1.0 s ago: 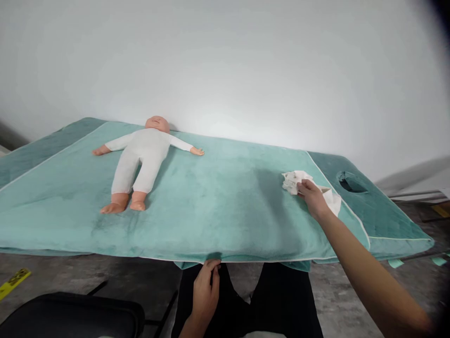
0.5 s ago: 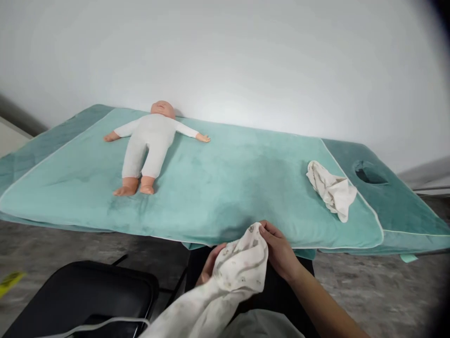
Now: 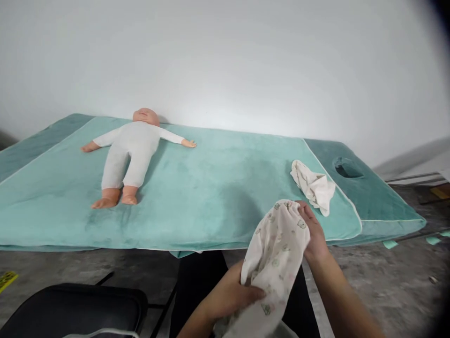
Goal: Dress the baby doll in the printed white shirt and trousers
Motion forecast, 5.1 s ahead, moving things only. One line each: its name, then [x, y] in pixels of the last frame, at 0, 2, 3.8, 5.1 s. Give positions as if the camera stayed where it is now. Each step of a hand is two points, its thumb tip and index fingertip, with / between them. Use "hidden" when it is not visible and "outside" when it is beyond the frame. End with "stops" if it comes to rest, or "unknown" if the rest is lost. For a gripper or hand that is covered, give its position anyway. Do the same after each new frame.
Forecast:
printed white baby shirt: [276, 258] [268, 217] [221, 243] [242, 254]
right hand: [292, 217]/[286, 213] [283, 204]/[287, 204] [229, 235]/[229, 232] [289, 230]/[277, 218]

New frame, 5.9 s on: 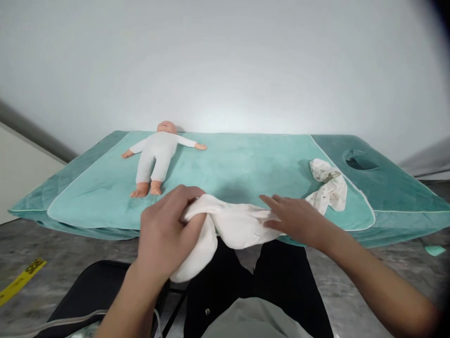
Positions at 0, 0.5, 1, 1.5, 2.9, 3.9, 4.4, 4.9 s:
printed white baby shirt: [229, 223] [238, 201] [236, 194] [245, 198] [239, 166] [240, 168] [243, 167] [244, 167]
left hand: [197, 209]/[206, 198] [193, 194]/[198, 185] [184, 197]/[187, 189] [215, 170]/[211, 172] [270, 177]/[271, 176] [275, 181]/[277, 181] stops
right hand: [263, 219]/[255, 201] [273, 194]/[264, 186] [306, 193]/[293, 184] [280, 174]/[278, 174] [276, 157]/[278, 162] [279, 155]/[280, 155] [288, 156]/[285, 151] unknown

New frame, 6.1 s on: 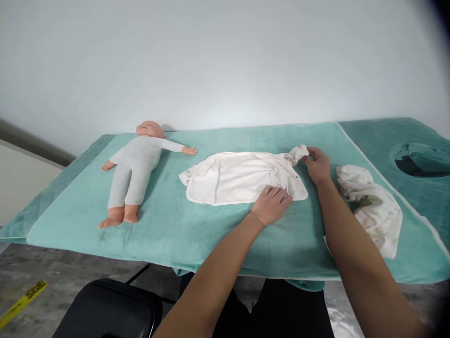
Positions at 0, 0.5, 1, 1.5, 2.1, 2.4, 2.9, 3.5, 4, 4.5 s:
left hand: [286, 203]/[288, 200] [286, 202]/[287, 199] [286, 202]/[286, 198] [286, 202]/[286, 198] [286, 202]/[286, 198] [286, 201]/[286, 197] [286, 202]/[286, 198] [271, 204]/[276, 196] [187, 180]/[183, 175] [186, 175]/[186, 170]
right hand: [303, 156]/[304, 149] [312, 156]/[312, 146] [303, 156]/[308, 155] [307, 153]/[311, 157] [313, 152]/[318, 150] [304, 156]/[305, 146] [308, 155]/[310, 156] [307, 165]/[304, 160] [223, 177]/[218, 174] [214, 178]/[213, 169]

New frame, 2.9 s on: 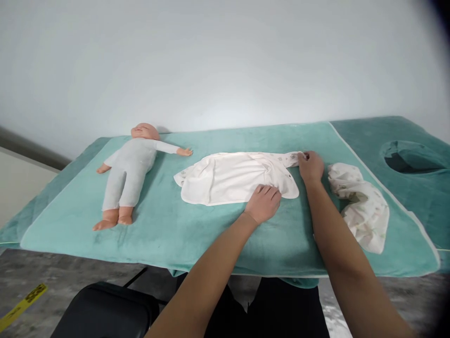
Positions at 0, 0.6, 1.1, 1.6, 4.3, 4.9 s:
printed white baby shirt: [237, 177] [236, 179] [230, 180] [229, 178] [210, 184] [210, 184]
baby doll: [134, 161] [134, 161] [134, 161] [134, 161] [139, 161] [243, 186]
left hand: [279, 200]/[279, 197] [263, 203]/[268, 195] [181, 182]/[178, 176] [181, 176]/[180, 171] [116, 164]/[132, 168] [226, 192]/[229, 185]
right hand: [300, 154]/[303, 155] [299, 165]/[296, 159] [217, 178]/[212, 175] [209, 178]/[208, 170] unknown

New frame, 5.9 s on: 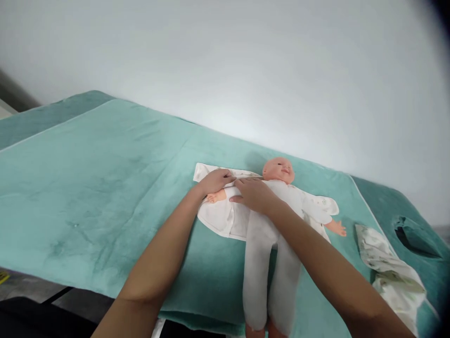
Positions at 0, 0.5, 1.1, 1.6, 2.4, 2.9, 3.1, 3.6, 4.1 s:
printed white baby shirt: [232, 211] [229, 205] [239, 203] [239, 199] [255, 188] [255, 210] [255, 202] [256, 201] [256, 207]
baby doll: [274, 221] [283, 228] [285, 220] [271, 205] [270, 206] [267, 205] [267, 205] [265, 204] [267, 208]
left hand: [235, 179]/[228, 185] [229, 166]/[228, 173] [247, 177]/[250, 170] [251, 182]/[252, 163] [271, 229]/[288, 212] [253, 194]/[265, 185] [244, 175]/[250, 168] [257, 189]/[262, 176] [269, 201]/[276, 188]
right hand: [231, 198]/[235, 188] [247, 184]/[254, 182] [314, 215]/[312, 232] [287, 201]/[284, 194] [291, 202]/[282, 194] [288, 200]/[281, 191] [289, 199]/[281, 190] [286, 201]/[284, 192] [286, 199]/[280, 190]

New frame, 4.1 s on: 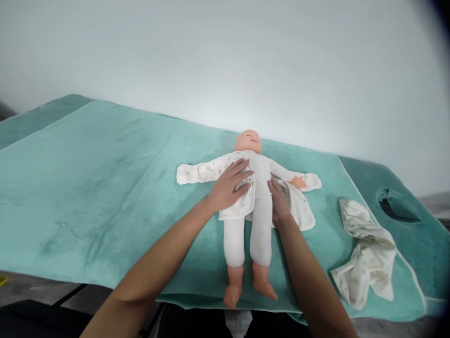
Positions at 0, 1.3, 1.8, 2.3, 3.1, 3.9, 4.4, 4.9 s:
printed white baby shirt: [240, 191] [280, 192] [289, 189] [284, 189] [257, 184] [246, 181] stops
baby doll: [250, 191] [237, 183] [238, 182] [247, 184] [247, 193] stops
left hand: [250, 183]/[256, 169] [275, 167]/[279, 169] [287, 182]/[289, 161] [284, 167]/[288, 166] [235, 153]/[241, 158] [171, 176]/[174, 168] [162, 173]/[166, 171] [176, 176]/[175, 172]
right hand: [266, 179]/[262, 172] [313, 166]/[307, 174] [328, 177]/[314, 164] [296, 195]/[288, 168] [276, 193]/[269, 191] [271, 186]/[270, 177] [278, 183]/[272, 183] [270, 223]/[268, 215]

